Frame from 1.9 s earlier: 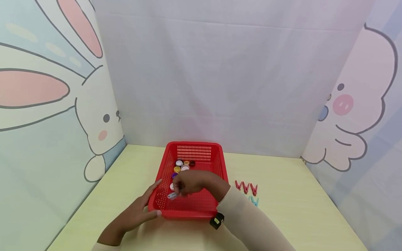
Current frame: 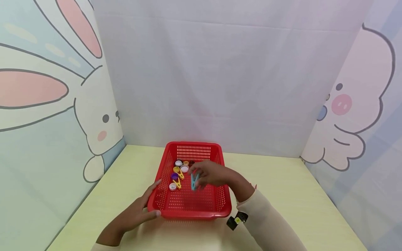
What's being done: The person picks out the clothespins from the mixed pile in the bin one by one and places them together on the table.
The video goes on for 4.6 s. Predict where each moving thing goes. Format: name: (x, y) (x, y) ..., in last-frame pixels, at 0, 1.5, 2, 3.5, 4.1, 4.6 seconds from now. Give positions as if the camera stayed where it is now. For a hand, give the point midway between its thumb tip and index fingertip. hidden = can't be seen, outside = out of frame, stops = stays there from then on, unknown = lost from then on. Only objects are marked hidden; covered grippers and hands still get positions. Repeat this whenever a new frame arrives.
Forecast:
light blue clothespin: (195, 181) (236, 193) (244, 201) (240, 214) stops
right hand: (191, 185) (234, 191) (243, 200) (239, 212) (239, 210) (238, 217)

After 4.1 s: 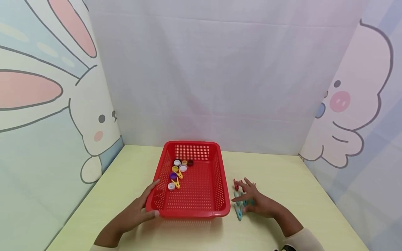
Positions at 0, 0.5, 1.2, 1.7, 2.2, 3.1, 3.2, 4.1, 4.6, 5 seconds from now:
right hand: (238, 210) (237, 216) (237, 212) (237, 203) (232, 182) (205, 165) (203, 163) (176, 153) (167, 162) (169, 167)

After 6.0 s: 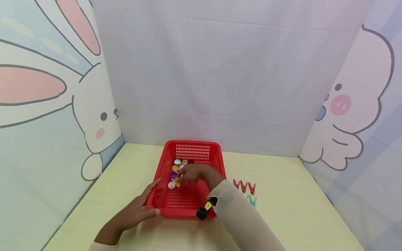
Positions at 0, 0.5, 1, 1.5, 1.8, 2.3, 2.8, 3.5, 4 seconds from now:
yellow clothespin: (177, 183) (177, 183) (177, 183) (176, 184) (177, 184) (183, 179) (183, 176) (187, 173) (193, 172)
right hand: (175, 183) (178, 189) (178, 190) (176, 190) (176, 189) (178, 180) (178, 173) (184, 174) (190, 172)

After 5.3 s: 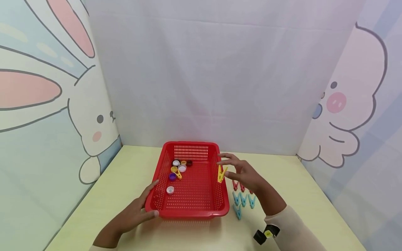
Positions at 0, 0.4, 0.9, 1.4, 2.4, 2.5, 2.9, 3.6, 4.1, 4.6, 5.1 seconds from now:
yellow clothespin: (221, 174) (237, 183) (247, 193) (250, 204) (247, 211) stops
right hand: (220, 171) (237, 181) (247, 191) (251, 201) (247, 209) (248, 210) (247, 210) (246, 206) (248, 214) stops

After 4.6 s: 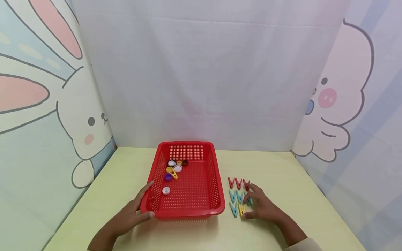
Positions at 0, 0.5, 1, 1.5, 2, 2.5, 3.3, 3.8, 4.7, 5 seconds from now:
right hand: (245, 213) (245, 213) (246, 213) (244, 209) (239, 198) (223, 179) (202, 140) (183, 133) (174, 150) (172, 168)

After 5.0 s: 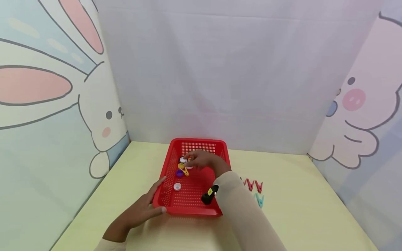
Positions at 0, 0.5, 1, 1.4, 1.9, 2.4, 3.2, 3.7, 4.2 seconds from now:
yellow clothespin: (185, 172) (185, 172) (186, 172) (185, 171) (186, 172) (188, 173) (189, 174) (191, 169) (188, 163)
right hand: (184, 166) (187, 180) (188, 182) (188, 182) (188, 181) (192, 178) (190, 180) (191, 174) (188, 169)

